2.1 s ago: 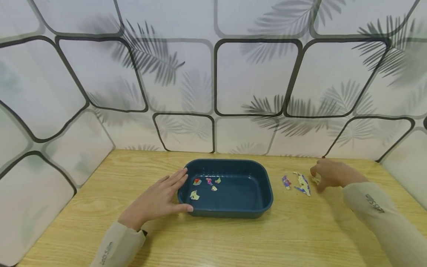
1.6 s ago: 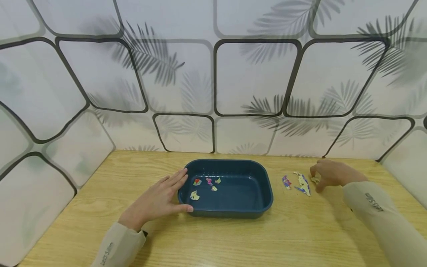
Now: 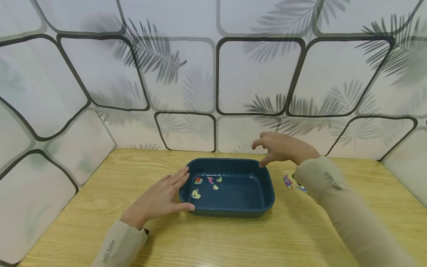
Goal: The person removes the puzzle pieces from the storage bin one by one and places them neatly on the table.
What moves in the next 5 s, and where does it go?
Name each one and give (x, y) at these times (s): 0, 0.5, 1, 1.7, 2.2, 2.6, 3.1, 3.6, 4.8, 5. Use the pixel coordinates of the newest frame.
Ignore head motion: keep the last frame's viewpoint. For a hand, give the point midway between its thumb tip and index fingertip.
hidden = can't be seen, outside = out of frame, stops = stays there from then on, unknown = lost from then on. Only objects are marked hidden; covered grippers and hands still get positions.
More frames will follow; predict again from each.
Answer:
right hand: (254, 159) (234, 164) (220, 175) (216, 186) (217, 187) (217, 188) (218, 190) (217, 189) (216, 188) (214, 186)

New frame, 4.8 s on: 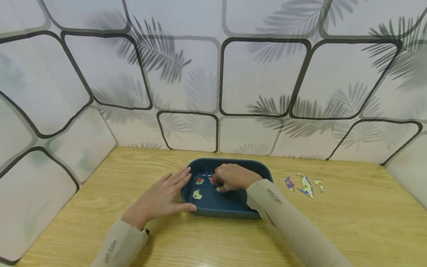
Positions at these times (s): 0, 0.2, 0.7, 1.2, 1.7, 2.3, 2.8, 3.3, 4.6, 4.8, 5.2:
tiny cream puzzle piece: (218, 189) (217, 186) (226, 177) (238, 172) (249, 172) (266, 168) (283, 167) (301, 171) (329, 184) stops
right hand: (217, 189) (216, 187) (226, 178) (237, 173) (248, 173) (266, 169) (282, 169) (300, 172) (328, 185) (328, 184) (320, 173)

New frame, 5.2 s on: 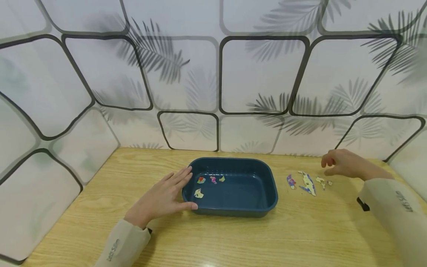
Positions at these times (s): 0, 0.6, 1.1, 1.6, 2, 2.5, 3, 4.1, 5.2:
right hand: (321, 171) (291, 161) (268, 157) (249, 158) (236, 165) (226, 172) (220, 177) (216, 183) (215, 185)

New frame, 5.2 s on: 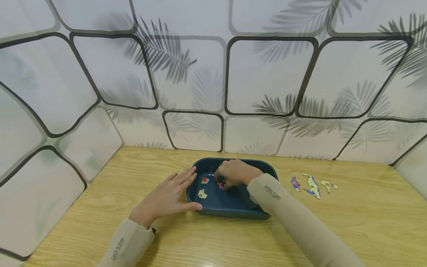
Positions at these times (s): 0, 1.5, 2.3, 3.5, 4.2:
pink puzzle piece: (221, 185) (239, 173) (253, 171) (290, 172) (309, 173)
right hand: (219, 185) (238, 174) (252, 171) (287, 173) (306, 175)

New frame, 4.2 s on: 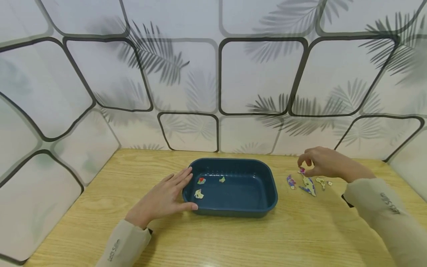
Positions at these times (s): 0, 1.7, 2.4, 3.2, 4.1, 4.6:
pink puzzle piece: (302, 171) (338, 182) stops
right hand: (300, 173) (336, 184) (337, 179) (295, 164) (261, 160) (246, 163)

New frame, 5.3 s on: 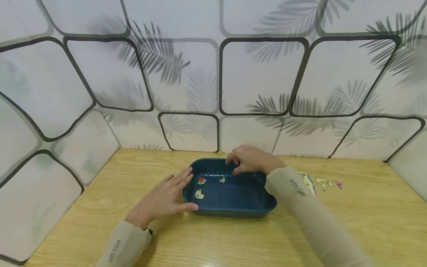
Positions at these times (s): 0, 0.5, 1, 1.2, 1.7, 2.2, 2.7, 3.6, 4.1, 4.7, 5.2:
right hand: (229, 170) (227, 177) (228, 182) (226, 183) (223, 183) (219, 184) (219, 185) (222, 184) (220, 184) (221, 183) (227, 182)

